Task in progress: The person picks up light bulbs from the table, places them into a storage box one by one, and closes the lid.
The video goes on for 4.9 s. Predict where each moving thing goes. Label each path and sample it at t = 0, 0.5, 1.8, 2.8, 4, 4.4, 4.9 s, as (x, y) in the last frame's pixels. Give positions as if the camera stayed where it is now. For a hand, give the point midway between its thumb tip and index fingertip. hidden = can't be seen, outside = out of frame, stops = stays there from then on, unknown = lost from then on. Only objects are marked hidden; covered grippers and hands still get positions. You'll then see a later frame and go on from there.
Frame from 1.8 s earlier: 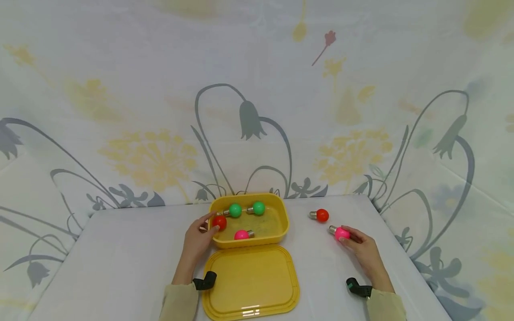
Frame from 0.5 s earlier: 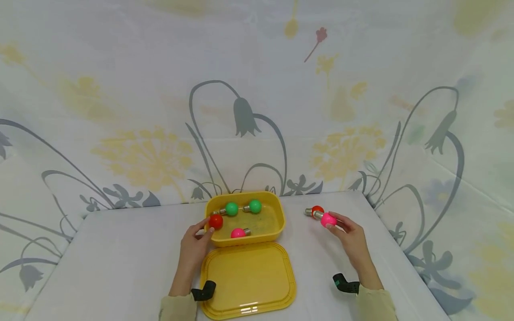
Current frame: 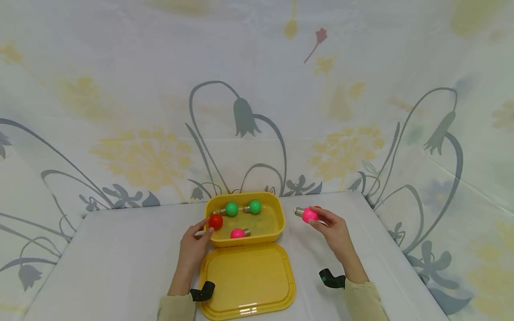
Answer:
pink light bulb: (308, 215) (291, 209) (274, 202) (264, 198) (257, 198) (255, 200) (254, 202)
right hand: (311, 214) (294, 207) (277, 200) (267, 196) (260, 196) stops

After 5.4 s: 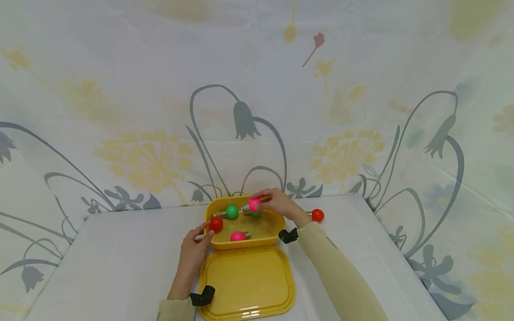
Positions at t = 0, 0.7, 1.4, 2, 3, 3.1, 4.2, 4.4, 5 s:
pink light bulb: (253, 206) (252, 210) (255, 215) (255, 217) (255, 219) (255, 219) (257, 223) (258, 224) (261, 228)
right hand: (256, 203) (255, 207) (257, 212) (258, 215) stops

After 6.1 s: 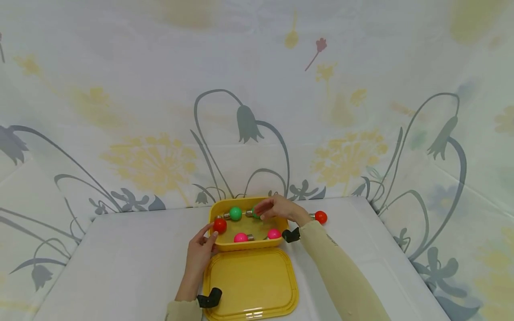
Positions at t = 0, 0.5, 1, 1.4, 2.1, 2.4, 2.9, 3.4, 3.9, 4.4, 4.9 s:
right hand: (260, 213) (262, 210) (265, 209) (269, 208) (278, 204) (286, 201) (301, 196) (317, 203) (320, 213) stops

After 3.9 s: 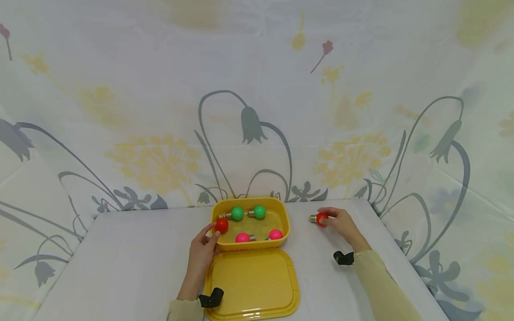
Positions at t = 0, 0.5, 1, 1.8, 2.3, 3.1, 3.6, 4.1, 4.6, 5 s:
red light bulb: (320, 219) (320, 220) (320, 220) (320, 219) (321, 218) (320, 217) (318, 216) (314, 213) (309, 211) (304, 210)
right hand: (321, 215) (321, 218) (321, 218) (320, 218) (321, 216) (319, 215) (317, 213) (314, 211) (308, 209) (304, 208)

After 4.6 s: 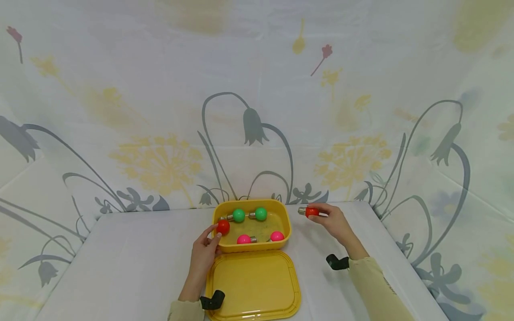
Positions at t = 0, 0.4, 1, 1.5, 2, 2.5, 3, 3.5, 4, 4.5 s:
red light bulb: (310, 212) (305, 211) (296, 211) (286, 211) (278, 210) (275, 208) (268, 210) (264, 209) (261, 208) (259, 211)
right hand: (309, 211) (305, 210) (295, 210) (286, 210) (279, 208) (276, 208) (268, 209) (265, 207) stops

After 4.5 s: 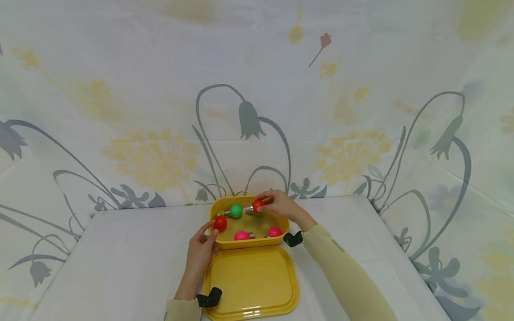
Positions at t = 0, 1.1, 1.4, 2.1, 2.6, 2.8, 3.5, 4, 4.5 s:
red light bulb: (256, 207) (256, 215) (257, 218) (257, 223) (259, 224) (261, 230) stops
right hand: (259, 205) (259, 211) (258, 212) (259, 218) (260, 219) (260, 220) (258, 213) (259, 207) (265, 206)

